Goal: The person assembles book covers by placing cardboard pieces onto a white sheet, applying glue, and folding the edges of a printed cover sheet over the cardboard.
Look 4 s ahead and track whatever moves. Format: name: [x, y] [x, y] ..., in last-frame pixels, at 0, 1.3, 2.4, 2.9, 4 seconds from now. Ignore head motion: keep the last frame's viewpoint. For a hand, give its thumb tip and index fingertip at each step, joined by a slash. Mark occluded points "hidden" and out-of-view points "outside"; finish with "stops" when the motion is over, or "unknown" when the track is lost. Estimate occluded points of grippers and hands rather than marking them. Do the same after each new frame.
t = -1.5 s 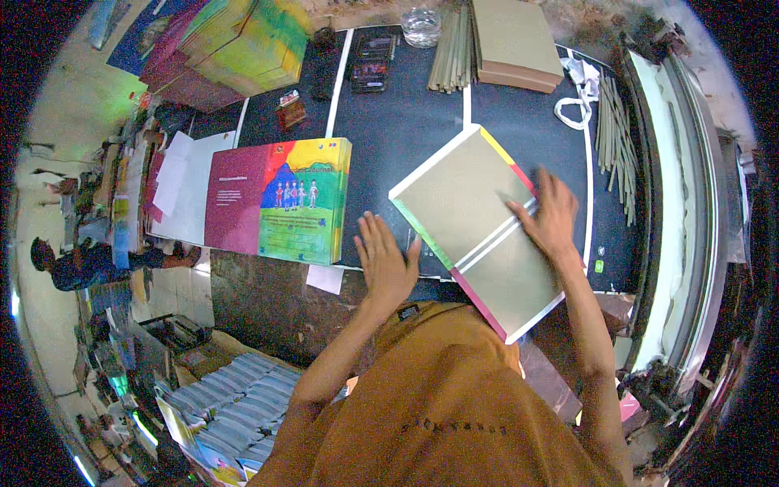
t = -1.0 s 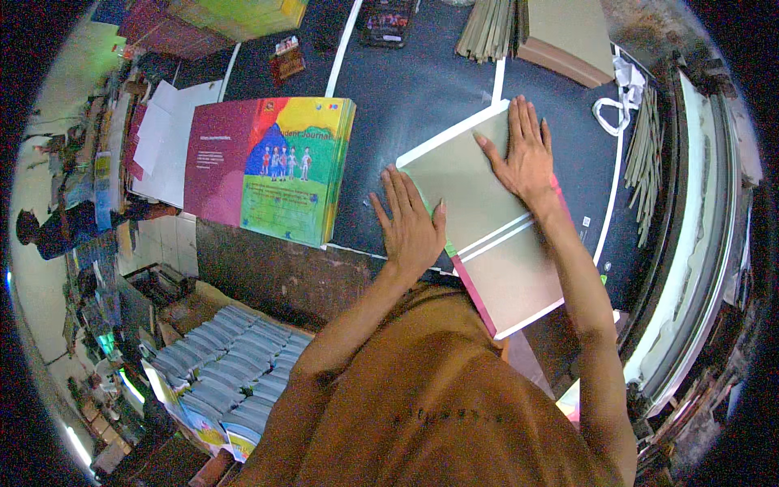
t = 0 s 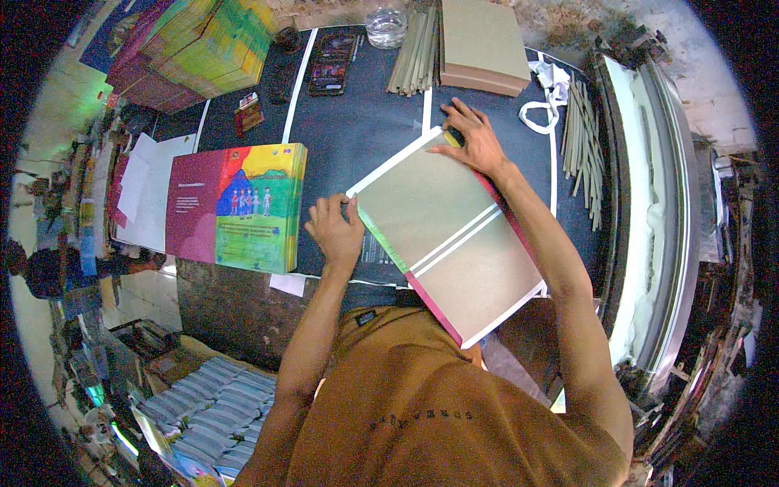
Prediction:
hardcover book case with grey boards and colorful edges: [455, 239] [457, 245] [454, 252] [448, 255] [460, 247]
left hand: [354, 201]/[345, 201] [341, 204]/[359, 194] [435, 195]/[410, 169] [419, 215]/[398, 192] [445, 177]/[446, 152]
right hand: [438, 150]/[449, 129] [433, 161]/[453, 134] [435, 175]/[432, 146] [418, 187]/[418, 152] [466, 275]/[506, 242]

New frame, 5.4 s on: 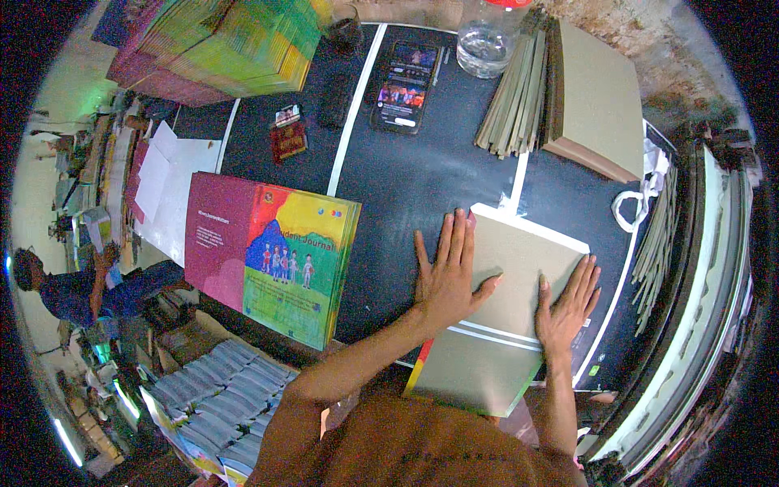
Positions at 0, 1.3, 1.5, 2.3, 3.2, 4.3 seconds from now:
left hand: [496, 278]/[465, 219] [466, 208]/[463, 196] [467, 208]/[457, 202] [460, 220]/[470, 221] [523, 236]/[498, 221] [508, 286]/[504, 244]
right hand: [545, 280]/[589, 257] [566, 259]/[585, 249] [553, 250]/[582, 241] [548, 251]/[578, 241] [545, 252]/[589, 225] [540, 270]/[564, 242]

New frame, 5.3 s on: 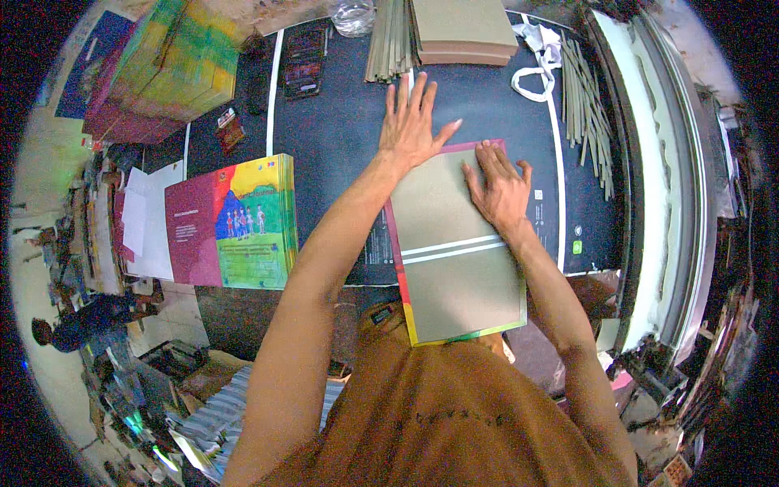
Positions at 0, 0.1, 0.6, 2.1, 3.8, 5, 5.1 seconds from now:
hardcover book case with grey boards and colorful edges: [454, 247] [459, 246] [462, 243] [205, 223] [211, 235] stops
left hand: [454, 115]/[428, 81] [453, 120]/[422, 84] [441, 107]/[414, 83] [142, 229]/[145, 231] [287, 245]/[254, 238] [303, 276]/[297, 265] [304, 276]/[298, 266]
right hand: [471, 165]/[481, 144] [481, 150]/[492, 140] [482, 105]/[504, 82] [268, 134]/[273, 138] [291, 222]/[278, 207] [299, 217]/[286, 191] [293, 200]/[284, 168]

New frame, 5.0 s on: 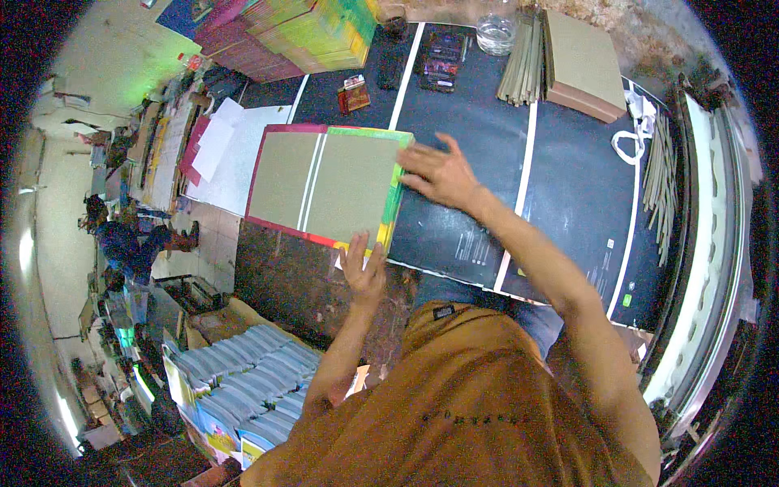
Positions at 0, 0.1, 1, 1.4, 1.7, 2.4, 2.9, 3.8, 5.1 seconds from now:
colorful printed cover sheet with white back: hidden hidden hidden hidden hidden [591, 448] [596, 444] [596, 442] [728, 305]
left hand: [380, 254]/[380, 241] [381, 255]/[381, 243] [371, 259]/[366, 243] [368, 255]/[366, 243] [390, 205]/[362, 173] [372, 185]/[351, 159] [373, 183]/[350, 157] [374, 160]/[346, 127] [713, 265]/[707, 257]
right hand: [403, 197]/[397, 170] [403, 180]/[402, 149] [538, 289]/[546, 264] [570, 423]/[573, 425] [591, 432]/[603, 437] [586, 426]/[594, 429] [593, 437]/[597, 432] [631, 468]/[632, 473] [727, 288]/[738, 270]

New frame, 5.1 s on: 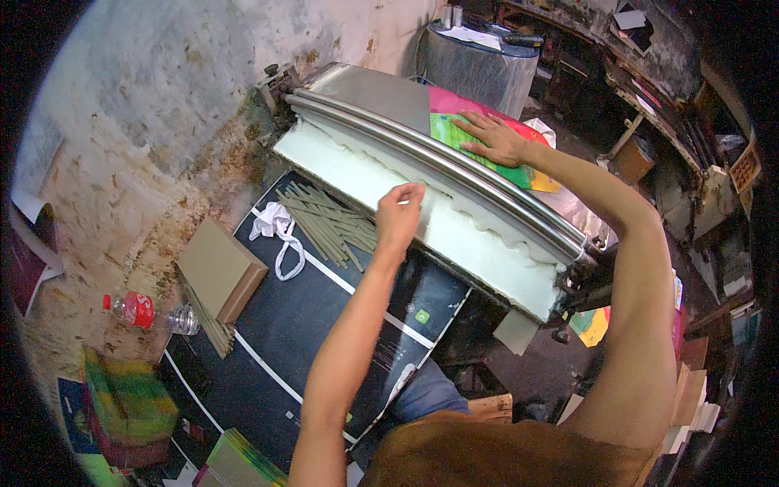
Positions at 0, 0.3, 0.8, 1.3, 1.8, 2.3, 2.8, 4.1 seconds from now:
colorful printed cover sheet with white back: [487, 140] [482, 140] [459, 158] [374, 269] [279, 364] [308, 371] stops
grey cardboard panel: [214, 264] [214, 264] [214, 264] [214, 264] [214, 264] [214, 264] [236, 230] [328, 319]
left hand: [420, 187]/[416, 187] [443, 180]/[445, 188] [412, 205]/[419, 216] [282, 360]/[291, 370] [288, 456]/[280, 458] [251, 375]/[238, 368] [256, 262]/[246, 254] [335, 486]/[350, 483]
right hand: [464, 147]/[454, 118] [467, 156]/[452, 129] [414, 107]/[416, 98] [287, 176]/[283, 166] [391, 305]/[378, 302] [417, 334]/[395, 318] [458, 353]/[448, 337] [377, 328]/[375, 306]

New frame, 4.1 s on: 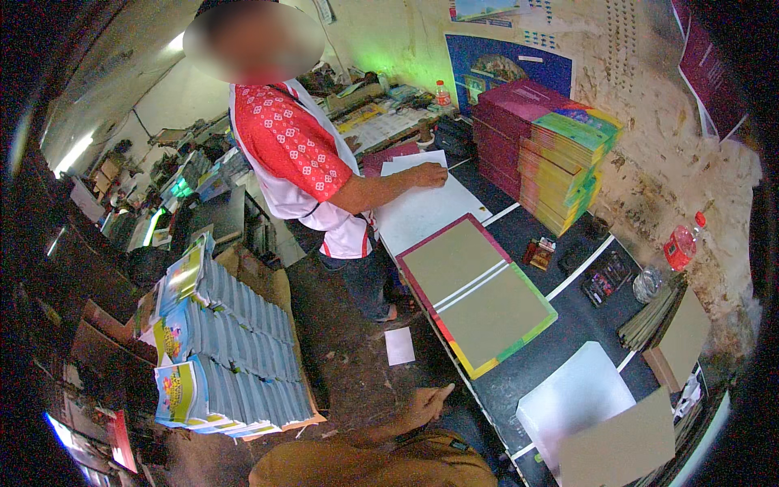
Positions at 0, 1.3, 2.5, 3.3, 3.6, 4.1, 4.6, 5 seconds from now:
grey cardboard panel: [618, 444] [576, 393] stops
left hand: [450, 395]/[446, 408] [540, 390]/[540, 375] [536, 383]/[535, 371] [535, 383]/[534, 372] [570, 396]/[585, 367] [570, 413]/[586, 389] stops
right hand: outside/[610, 485] [569, 425]/[585, 425] [566, 423]/[591, 417] [560, 424]/[583, 419] [576, 446]/[607, 435] [570, 464]/[604, 448] stops

